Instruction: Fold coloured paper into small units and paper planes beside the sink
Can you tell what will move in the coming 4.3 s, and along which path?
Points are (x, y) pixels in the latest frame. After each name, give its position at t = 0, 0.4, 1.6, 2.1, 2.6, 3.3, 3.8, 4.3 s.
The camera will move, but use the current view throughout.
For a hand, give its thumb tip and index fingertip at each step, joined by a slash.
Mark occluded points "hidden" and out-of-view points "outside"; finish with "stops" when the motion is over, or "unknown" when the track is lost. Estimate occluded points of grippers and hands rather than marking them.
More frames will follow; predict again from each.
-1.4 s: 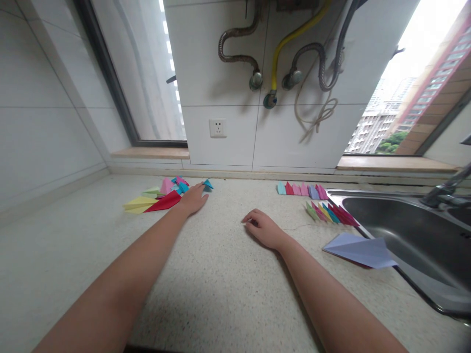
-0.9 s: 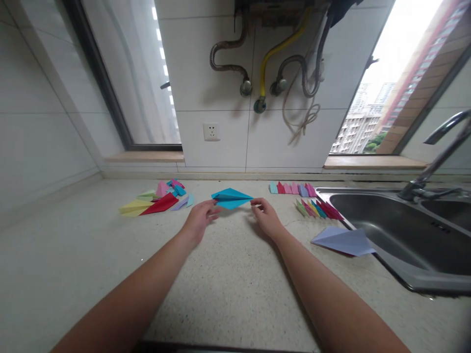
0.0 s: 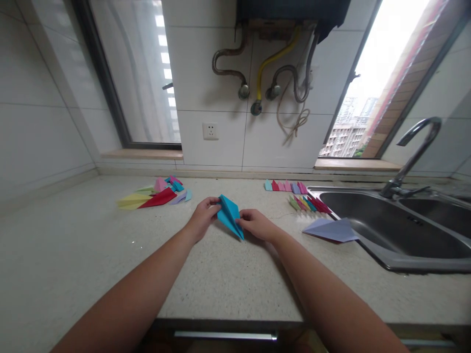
turquoise paper plane: (230, 217) (235, 200) (234, 197) (235, 201) (238, 201) (232, 201) (233, 196) (234, 203)
left hand: (222, 205)/(220, 201) (233, 211)/(233, 208) (233, 209)/(232, 212) (234, 214)/(236, 213) (224, 210)/(224, 205) (214, 203)/(214, 198) (212, 203)/(214, 199) (213, 204)/(214, 203)
right hand: (235, 221)/(240, 227) (238, 208)/(239, 212) (240, 206)/(242, 209) (237, 211)/(239, 212) (257, 196)/(254, 193) (247, 205)/(243, 209) (250, 201)/(242, 207) (246, 208)/(242, 208)

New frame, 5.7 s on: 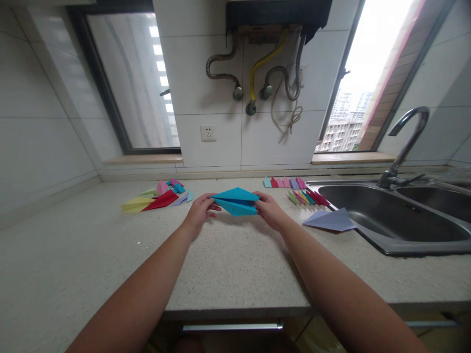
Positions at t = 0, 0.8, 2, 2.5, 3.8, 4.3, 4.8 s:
turquoise paper plane: (236, 201) (238, 201) (239, 202) (237, 201) (230, 217) (228, 217) (234, 209)
left hand: (215, 200)/(219, 196) (215, 200)/(219, 194) (217, 200)/(222, 199) (216, 200)/(220, 199) (220, 210)/(224, 209) (225, 210)/(227, 213) (222, 214)/(225, 211)
right hand: (250, 201)/(249, 199) (252, 202)/(249, 198) (256, 197)/(249, 193) (253, 197)/(249, 193) (237, 209)/(235, 206) (234, 209)/(232, 205) (245, 200)/(241, 198)

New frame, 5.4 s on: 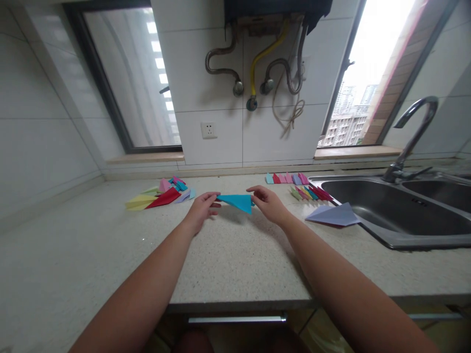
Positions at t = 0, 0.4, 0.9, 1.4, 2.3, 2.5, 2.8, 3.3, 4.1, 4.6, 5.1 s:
turquoise paper plane: (238, 202) (232, 194) (238, 194) (237, 194) (336, 199) (337, 207) (334, 205) (331, 212) stops
left hand: (217, 196)/(221, 194) (219, 199)/(216, 188) (226, 205)/(223, 191) (222, 198)/(222, 192) (227, 209)/(229, 210) (228, 210)/(229, 212) (228, 210)/(229, 212) (227, 211)/(229, 212) (227, 211)/(229, 213) (227, 211)/(229, 212) (221, 206)/(223, 208)
right hand: (253, 197)/(247, 192) (251, 193)/(247, 192) (252, 195)/(251, 191) (254, 193)/(253, 188) (357, 187)/(353, 187) (355, 194)/(351, 194) (352, 192)/(348, 192) (344, 197)/(341, 197) (346, 205)/(341, 205) (350, 201)/(344, 200) (247, 194)/(242, 191)

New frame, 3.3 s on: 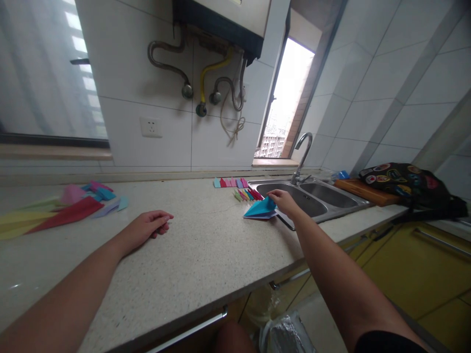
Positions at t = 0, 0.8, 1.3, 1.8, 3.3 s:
left hand: (170, 218)/(173, 219) (170, 219)/(173, 220) (170, 218)/(173, 219) (163, 213)/(166, 215) (124, 197)/(128, 199)
right hand: (269, 195)/(267, 196) (271, 202)/(268, 202) (273, 199)/(269, 198) (194, 198)/(188, 195) (190, 208)/(184, 209)

